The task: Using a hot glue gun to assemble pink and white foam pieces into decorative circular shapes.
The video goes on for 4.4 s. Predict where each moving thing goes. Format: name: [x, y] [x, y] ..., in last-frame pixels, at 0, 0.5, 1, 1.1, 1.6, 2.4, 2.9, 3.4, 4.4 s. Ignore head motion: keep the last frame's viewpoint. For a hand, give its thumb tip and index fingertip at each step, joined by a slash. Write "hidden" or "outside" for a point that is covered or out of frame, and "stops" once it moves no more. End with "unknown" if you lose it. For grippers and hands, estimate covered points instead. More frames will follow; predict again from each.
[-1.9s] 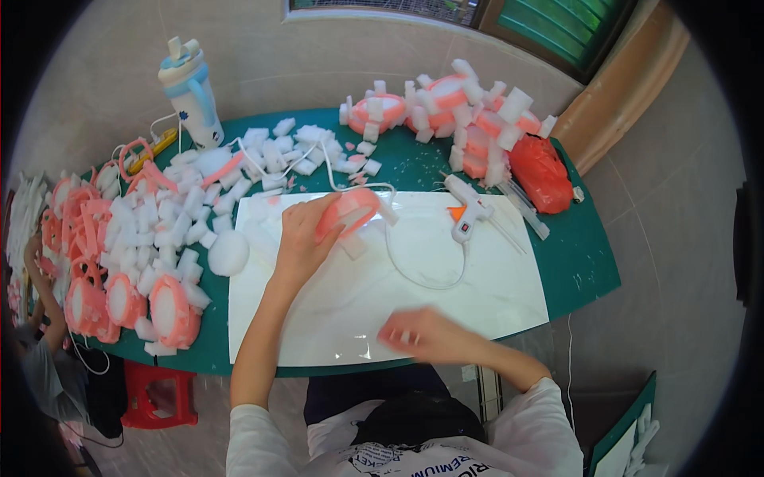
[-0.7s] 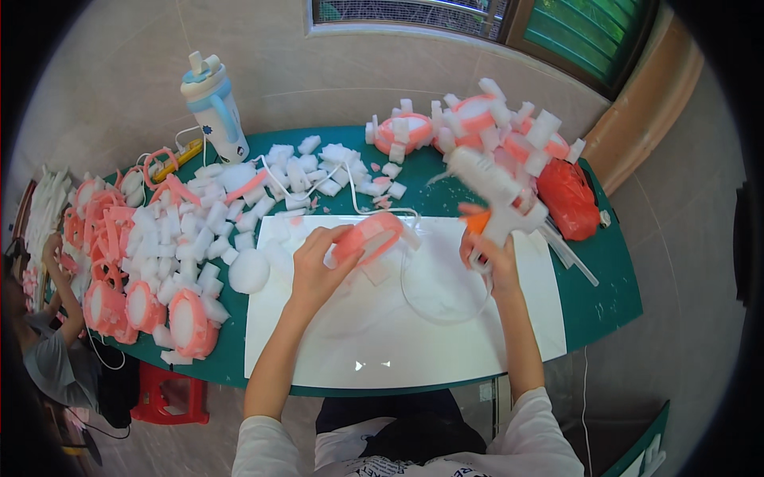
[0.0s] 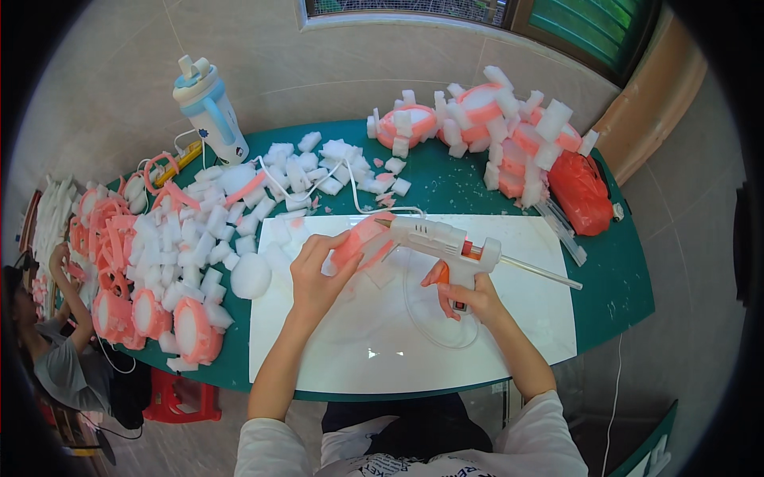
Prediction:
white hot glue gun: [451, 250] [445, 250] [446, 249] [448, 248] [465, 244] [489, 221] stops
left hand: [358, 256]/[347, 235] [357, 256]/[346, 235] [356, 255]/[345, 234] [355, 255]/[346, 233] [353, 253]/[343, 231] [367, 250]/[356, 232] [371, 248]/[361, 230] [369, 251]/[359, 230] [365, 254]/[356, 233]
right hand: [439, 290]/[431, 282] [439, 290]/[436, 284] [440, 289]/[439, 283] [442, 289]/[440, 282] [464, 286]/[444, 256] [486, 229]/[491, 252] outside outside outside/[328, 476]

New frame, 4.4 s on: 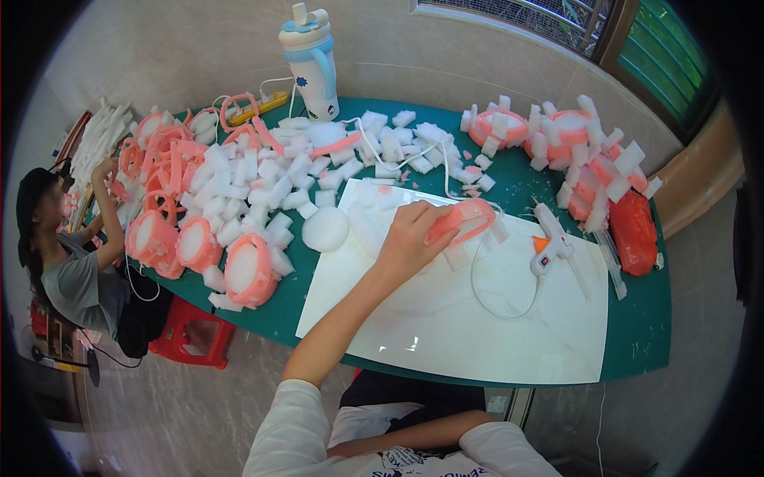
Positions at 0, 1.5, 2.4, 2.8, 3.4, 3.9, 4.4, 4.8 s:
white foam block: hidden [294, 197] [484, 218] [482, 219] [484, 220] [483, 222] [486, 228] [487, 230]
left hand: [450, 234]/[449, 212] [457, 234]/[458, 210] [450, 243]/[454, 220] [448, 244]/[454, 220] [451, 245]/[455, 220] [451, 245]/[455, 219] [453, 245]/[458, 222] [456, 246]/[461, 224]
right hand: [332, 453]/[328, 450] [294, 212]/[293, 192] [482, 238]/[496, 222] [481, 242]/[493, 227] [482, 243]/[493, 228] [481, 241]/[493, 228] [480, 245]/[489, 211] [484, 245]/[489, 211]

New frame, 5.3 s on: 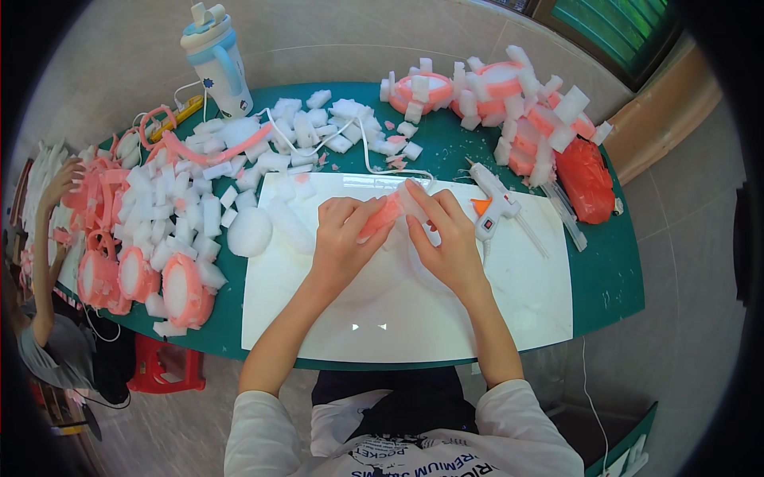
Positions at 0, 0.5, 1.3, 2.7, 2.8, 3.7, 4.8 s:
white foam block: [411, 203] [409, 201] [407, 202] [403, 208] [404, 206] [387, 198] [396, 196]
left hand: [383, 224]/[382, 201] [380, 223]/[377, 197] [382, 225]/[381, 190] [382, 227]/[394, 189] [382, 226]/[393, 188] [370, 223]/[374, 180] [376, 224]/[383, 180]
right hand: [410, 220]/[408, 182] [414, 228]/[407, 179] [415, 230]/[403, 180] [402, 226]/[408, 193] [404, 224]/[411, 195] [379, 251]/[400, 255] [413, 429]/[420, 409]

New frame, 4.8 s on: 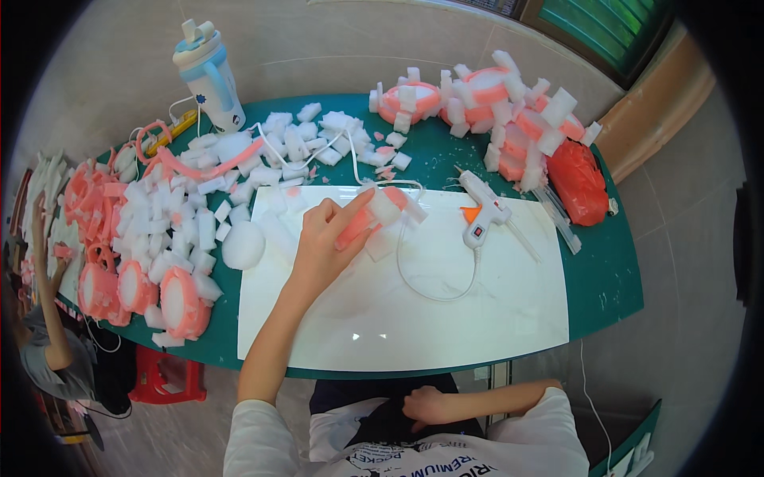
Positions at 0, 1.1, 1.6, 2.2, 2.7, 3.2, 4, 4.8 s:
right hand: [410, 436]/[417, 416] [432, 451]/[437, 444] [421, 443]/[431, 434] [388, 263]/[398, 262] [387, 282]/[379, 270] [398, 267]/[384, 247] [395, 268]/[380, 240] [393, 272]/[375, 242]

